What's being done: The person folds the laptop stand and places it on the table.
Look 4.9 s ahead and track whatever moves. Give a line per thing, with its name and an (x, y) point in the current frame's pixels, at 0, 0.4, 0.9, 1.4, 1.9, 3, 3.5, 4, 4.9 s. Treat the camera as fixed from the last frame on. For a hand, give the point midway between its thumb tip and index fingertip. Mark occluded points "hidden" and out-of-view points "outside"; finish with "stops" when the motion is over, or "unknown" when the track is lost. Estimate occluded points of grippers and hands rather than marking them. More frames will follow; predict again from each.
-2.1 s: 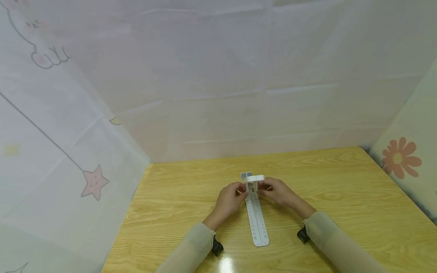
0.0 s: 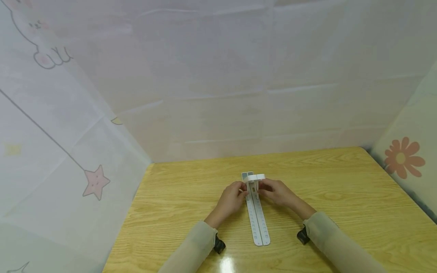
left hand: (242, 192) (241, 191) (241, 190) (241, 189) (240, 188) (240, 182) (240, 177) (242, 181) (243, 197)
right hand: (251, 190) (251, 189) (251, 188) (252, 189) (251, 187) (251, 182) (251, 177) (251, 181) (252, 198)

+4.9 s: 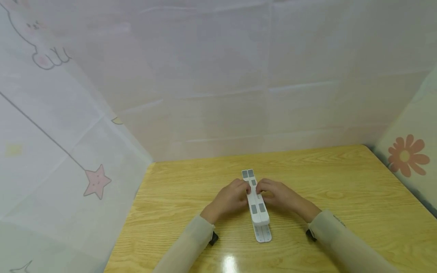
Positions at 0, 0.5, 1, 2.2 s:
right hand: (252, 198) (252, 201) (251, 203) (252, 207)

